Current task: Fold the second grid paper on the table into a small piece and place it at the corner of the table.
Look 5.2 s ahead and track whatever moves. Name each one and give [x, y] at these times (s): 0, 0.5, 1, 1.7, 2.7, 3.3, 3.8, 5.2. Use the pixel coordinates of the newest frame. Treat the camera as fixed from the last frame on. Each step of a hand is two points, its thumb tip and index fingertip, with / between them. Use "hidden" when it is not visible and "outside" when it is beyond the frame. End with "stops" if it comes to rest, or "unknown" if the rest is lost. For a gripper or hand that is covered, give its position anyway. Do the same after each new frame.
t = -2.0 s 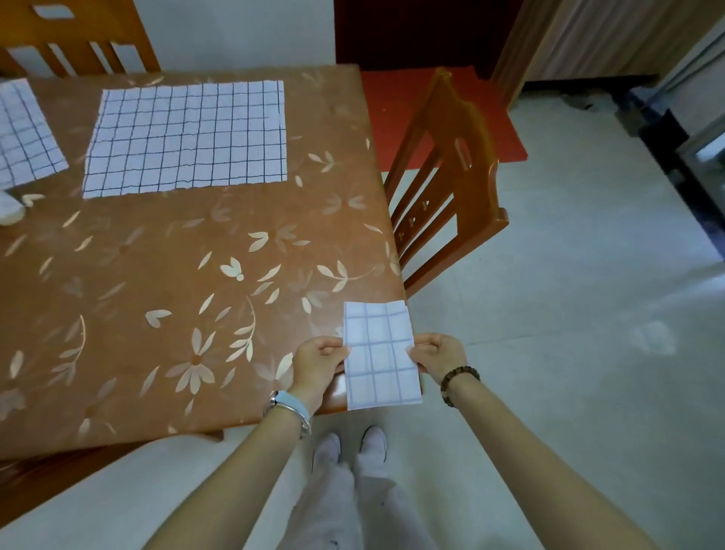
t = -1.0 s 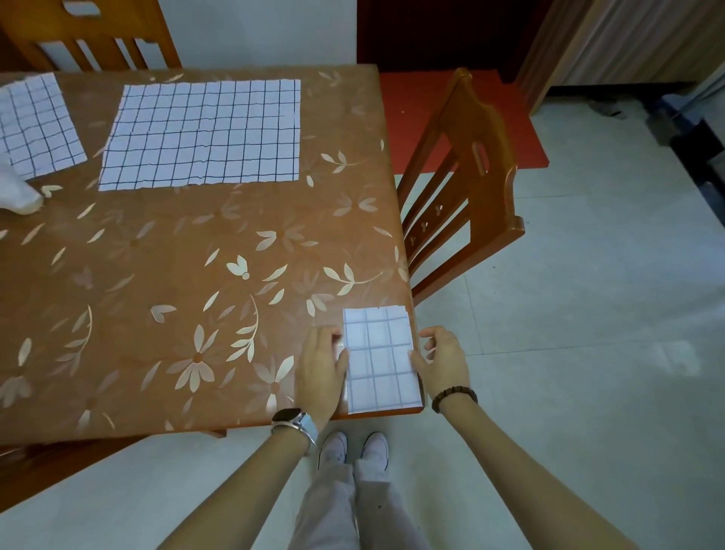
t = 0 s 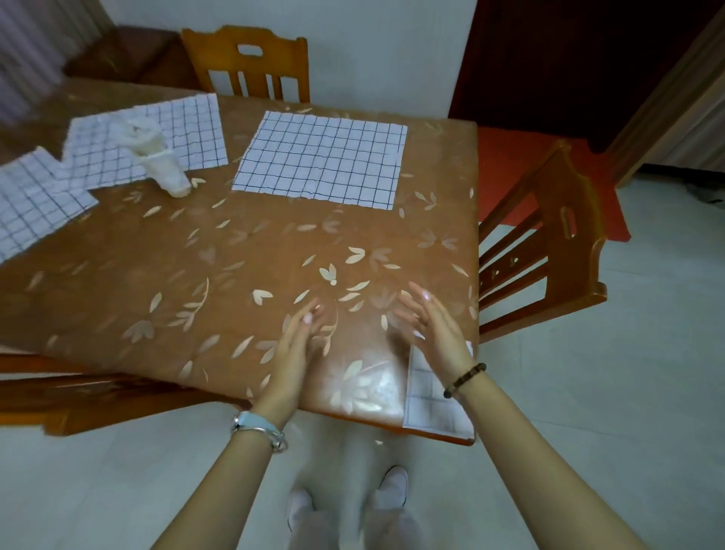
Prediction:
white grid paper sheet: [32, 204] [32, 204] [32, 204] [32, 204] [32, 204] [32, 204] [32, 204] [44, 242]
left hand: [314, 313]/[323, 301] [66, 344]/[101, 318] outside outside outside outside outside outside
right hand: [422, 294]/[406, 285] [260, 284]/[247, 282] outside/[1, 320] outside outside outside outside outside

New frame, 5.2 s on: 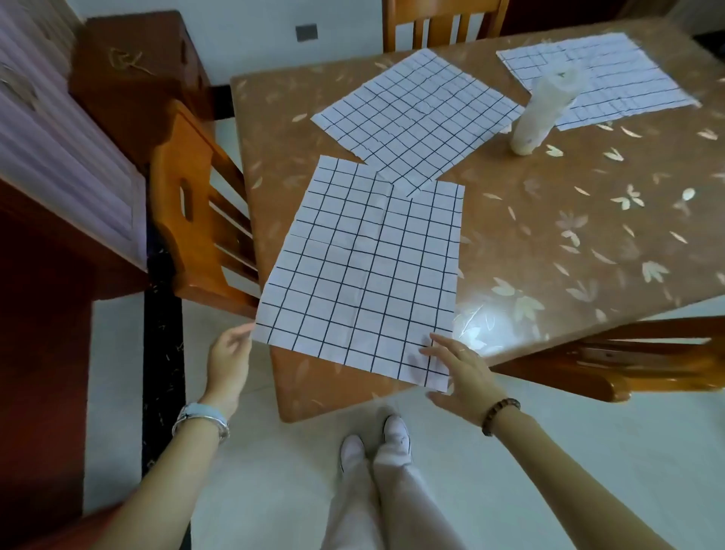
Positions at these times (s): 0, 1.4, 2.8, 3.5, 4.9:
white grid paper sheet: [369, 268] [371, 268] [382, 291] [380, 295] [386, 293]
left hand: [247, 339]/[254, 325] [275, 312]/[276, 307] [312, 216]/[311, 225] [320, 211]/[315, 223] [387, 265]/[383, 238]
right hand: [426, 397]/[421, 352] [446, 380]/[441, 378] [486, 244]/[489, 249] [479, 236]/[481, 241] [397, 260]/[405, 240]

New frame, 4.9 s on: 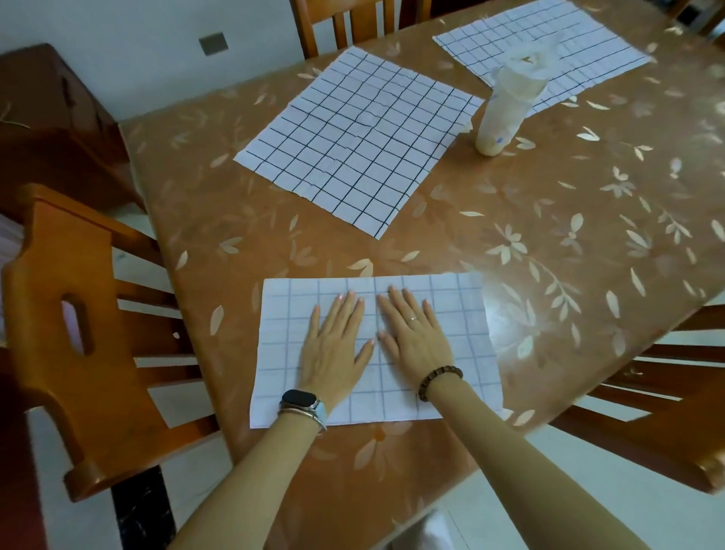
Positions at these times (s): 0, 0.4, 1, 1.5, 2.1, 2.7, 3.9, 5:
white grid paper sheet: [374, 348] [374, 348] [374, 350] [377, 351] [377, 350] [378, 338] [373, 373] [383, 368]
left hand: [371, 335]/[357, 298] [349, 334]/[333, 297] [344, 377]/[325, 336] [328, 423]/[329, 385] [273, 425]/[298, 402] [293, 406]/[296, 395] [271, 371]/[266, 361] [286, 363]/[261, 341]
right hand: [383, 328]/[385, 295] [424, 327]/[436, 292] [417, 377]/[432, 335] [443, 408]/[433, 381] [487, 420]/[457, 395] [482, 386]/[471, 376] [482, 342]/[484, 353] [492, 338]/[499, 319]

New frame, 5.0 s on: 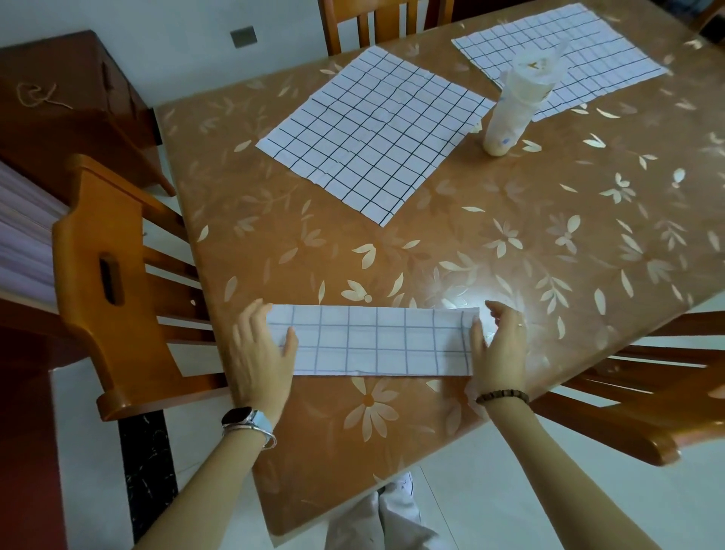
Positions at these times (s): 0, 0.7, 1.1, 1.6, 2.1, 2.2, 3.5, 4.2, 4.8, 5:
white grid paper sheet: [376, 340] [370, 341] [372, 341] [372, 340] [374, 341] [374, 342] [371, 339] [350, 333] [363, 352] [361, 354]
left hand: [289, 329]/[268, 307] [373, 355]/[362, 321] [344, 348]/[321, 316] [314, 348]/[282, 314] [269, 371]/[247, 364] [267, 371]/[246, 367] [286, 333]/[289, 321] [256, 279]/[257, 267] [333, 341]/[308, 308] [328, 334]/[312, 304]
right hand: [478, 321]/[486, 304] [380, 351]/[378, 317] [418, 339]/[425, 302] [435, 335]/[444, 299] [378, 357]/[380, 331] [379, 358]/[380, 333] [383, 356]/[383, 327] [361, 327]/[400, 320] [367, 323]/[370, 306] [373, 317]/[379, 306]

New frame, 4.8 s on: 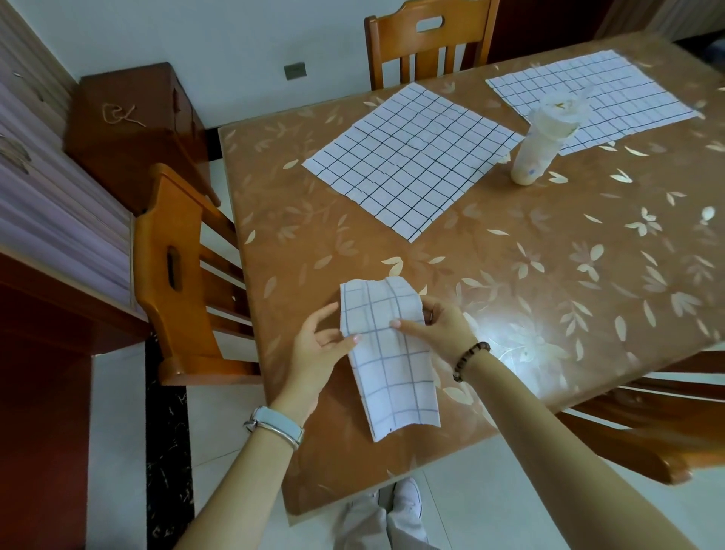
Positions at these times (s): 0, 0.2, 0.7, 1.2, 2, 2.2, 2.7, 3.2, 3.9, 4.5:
white grid paper sheet: [386, 349] [385, 350] [378, 266] [379, 340] [374, 345] [376, 346] [376, 345] [376, 340] [408, 305] [387, 340]
left hand: [360, 337]/[340, 306] [357, 329]/[344, 302] [340, 264]/[344, 238] [357, 383]/[349, 360] [347, 364]/[339, 356] [346, 354]/[337, 350] [343, 332]/[336, 331] [348, 324]/[343, 320] [382, 284]/[386, 287] [333, 368]/[344, 368]
right hand: [392, 323]/[396, 308] [398, 318]/[404, 309] [412, 249]/[414, 251] [406, 375]/[408, 377] [400, 346]/[407, 346] [402, 346]/[409, 344] [408, 341]/[407, 332] [393, 333]/[397, 333] [404, 347]/[399, 353] [430, 332]/[437, 308]

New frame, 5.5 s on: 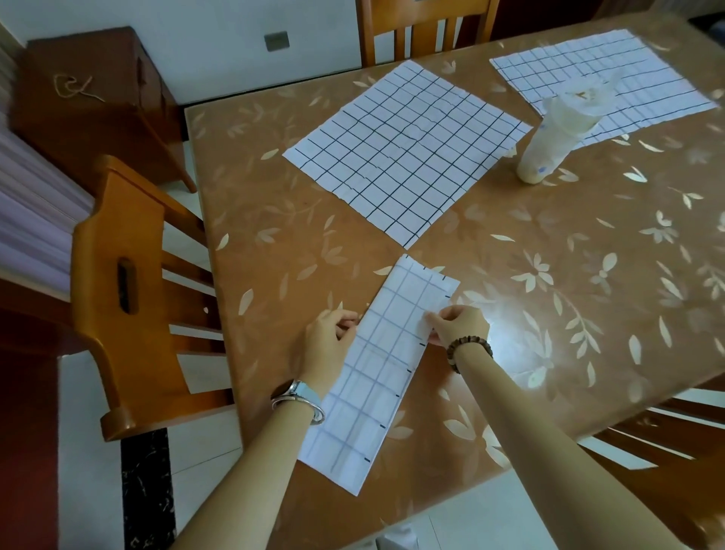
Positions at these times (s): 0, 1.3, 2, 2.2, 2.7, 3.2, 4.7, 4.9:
white grid paper sheet: [379, 369] [376, 376] [377, 369] [377, 371] [378, 375] [410, 327] [409, 333] [407, 332]
left hand: [350, 327]/[357, 317] [345, 405]/[342, 356] [311, 420]/[300, 424] [312, 420]/[302, 428] [317, 416]/[308, 427] [355, 327]/[371, 328] [400, 327]/[396, 295] [400, 329]/[387, 291]
right hand: [432, 314]/[438, 321] [391, 299]/[392, 263] [388, 377]/[375, 351] [393, 382]/[376, 356] [384, 375]/[353, 343] [446, 309]/[388, 317] [418, 325]/[419, 296] [413, 325]/[423, 291]

